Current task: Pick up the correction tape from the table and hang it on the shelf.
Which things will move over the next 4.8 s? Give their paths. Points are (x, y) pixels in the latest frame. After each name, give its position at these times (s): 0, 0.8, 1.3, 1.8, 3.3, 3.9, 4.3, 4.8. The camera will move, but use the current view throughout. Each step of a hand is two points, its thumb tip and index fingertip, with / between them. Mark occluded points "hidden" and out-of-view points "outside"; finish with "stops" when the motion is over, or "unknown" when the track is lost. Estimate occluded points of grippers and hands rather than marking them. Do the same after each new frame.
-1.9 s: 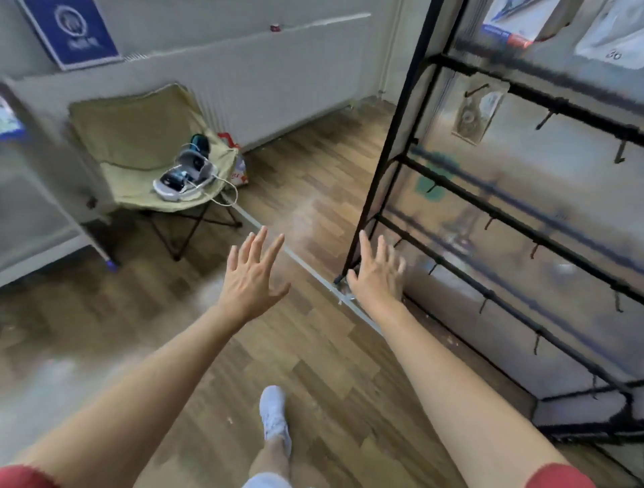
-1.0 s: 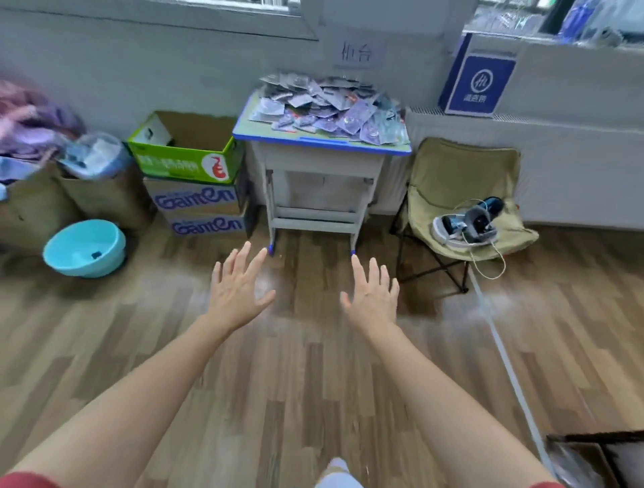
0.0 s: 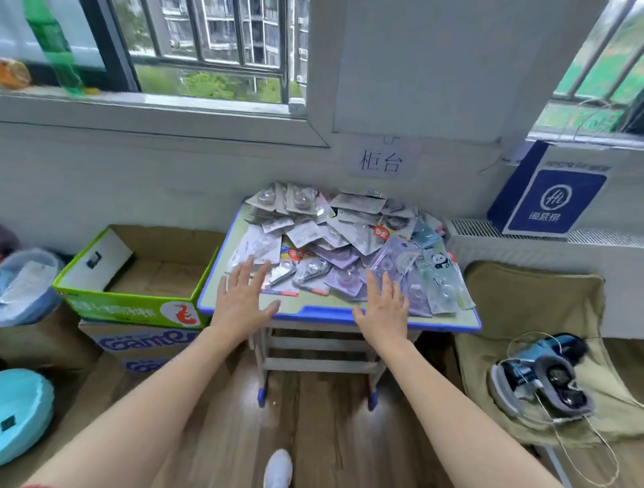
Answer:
beige correction tape pack: (301, 198) (301, 198) (300, 199) (296, 197) (298, 261) (387, 452) outside hidden
white correction tape pack: (359, 202) (359, 202) (357, 199) (356, 197) (371, 290) outside outside hidden
left hand: (278, 296)/(265, 255) (320, 203)/(308, 180) (313, 202)/(307, 191) (314, 206)/(303, 193) (310, 294)/(306, 256) outside/(400, 417) outside unknown
right hand: (355, 301)/(372, 267) (366, 197)/(378, 179) (355, 199)/(360, 191) (354, 200)/(359, 190) (356, 307)/(384, 274) outside outside unknown

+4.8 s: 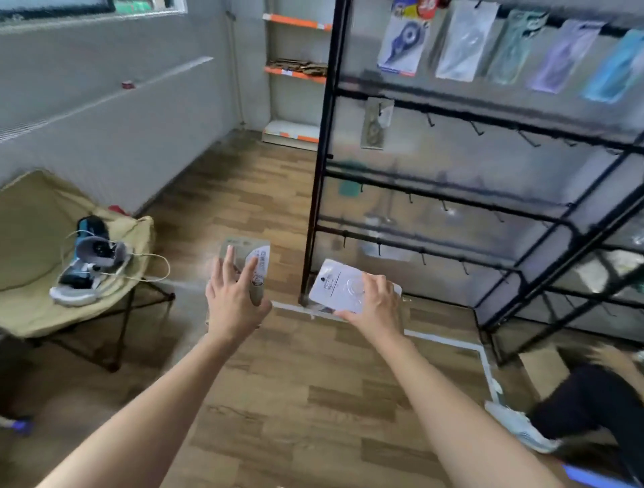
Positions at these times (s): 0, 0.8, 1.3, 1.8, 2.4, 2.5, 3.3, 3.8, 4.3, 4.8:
beige correction tape pack: (243, 276) (358, 161) (375, 136) (378, 129) (381, 116) stops
white correction tape pack: (349, 289) (428, 186) (426, 164) (424, 153) (431, 145) (431, 143) (439, 139) (439, 135) (482, 63) (483, 20)
left hand: (266, 300)/(253, 255) (366, 187)/(362, 155) (380, 164)/(380, 134) (385, 155)/(384, 126) (384, 138)/(384, 113) (385, 136)/(386, 112) (416, 156)/(412, 133) (417, 133)/(437, 98) (430, 78)/(428, 51) (418, 69)/(416, 39)
right hand: (333, 311)/(358, 275) (411, 207)/(433, 187) (412, 182)/(431, 164) (409, 172)/(428, 154) (416, 166)/(433, 147) (416, 165)/(433, 145) (416, 173)/(443, 146) (435, 158)/(434, 146) (465, 94)/(470, 81) (464, 44)/(469, 35)

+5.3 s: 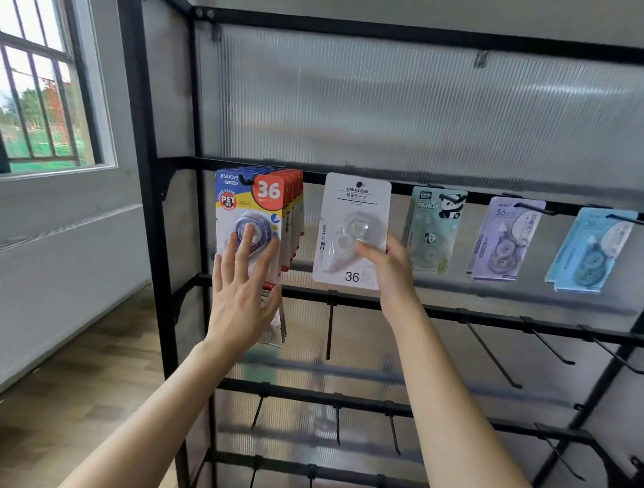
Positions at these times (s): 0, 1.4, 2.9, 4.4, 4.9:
left hand: (279, 283)/(271, 239) outside unknown
right hand: (354, 241)/(359, 232) outside unknown

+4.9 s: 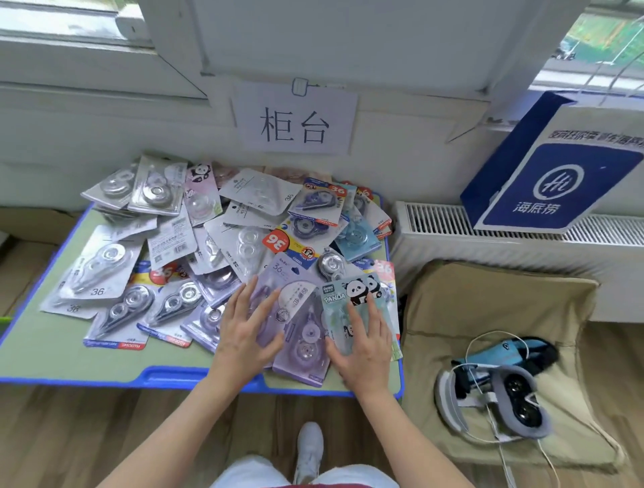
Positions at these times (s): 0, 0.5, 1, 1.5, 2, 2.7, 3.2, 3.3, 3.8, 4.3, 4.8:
purple correction tape pack: (280, 299) (233, 395) outside hidden hidden hidden hidden hidden hidden hidden hidden
green panda correction tape pack: (352, 315) (346, 425) outside hidden hidden hidden hidden hidden hidden hidden hidden
left hand: (284, 331)/(278, 293) (242, 425)/(243, 370) outside unknown
right hand: (326, 335)/(346, 304) (306, 443)/(344, 406) outside unknown

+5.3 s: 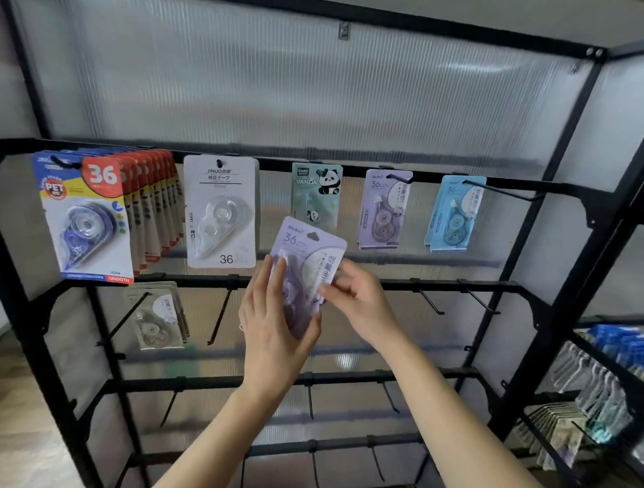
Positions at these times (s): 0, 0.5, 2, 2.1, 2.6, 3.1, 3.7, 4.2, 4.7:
purple correction tape pack: (303, 274) (406, 230) (384, 211) stops
left hand: (319, 310)/(279, 258) (336, 307)/(319, 267) (330, 299)/(323, 262) (328, 304)/(320, 267) outside/(199, 476) unknown
right hand: (319, 286)/(312, 266) (423, 229)/(425, 220) (389, 249)/(413, 211) (376, 276)/(397, 234) outside/(262, 436) unknown

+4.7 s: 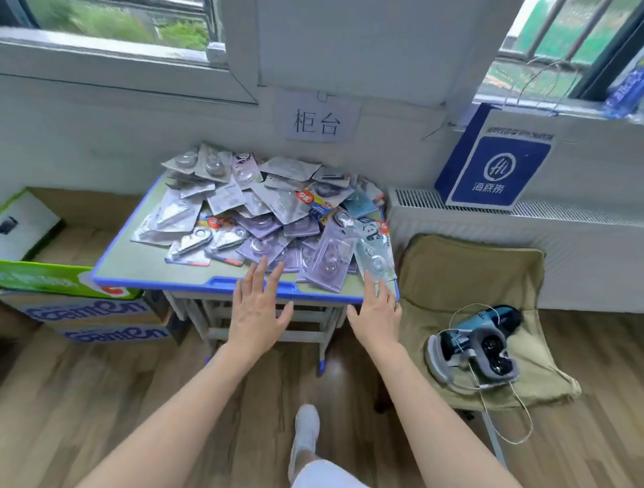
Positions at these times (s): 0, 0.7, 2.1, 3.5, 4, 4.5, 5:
purple correction tape pack: (330, 257) (330, 257) (296, 381) hidden hidden hidden hidden
green panda correction tape pack: (374, 257) (374, 257) (379, 453) hidden hidden hidden hidden
left hand: (290, 298)/(279, 259) (350, 278)/(341, 234) (291, 435)/(312, 372) unknown
right hand: (350, 301)/(370, 268) (349, 265)/(366, 247) (329, 478)/(373, 458) unknown

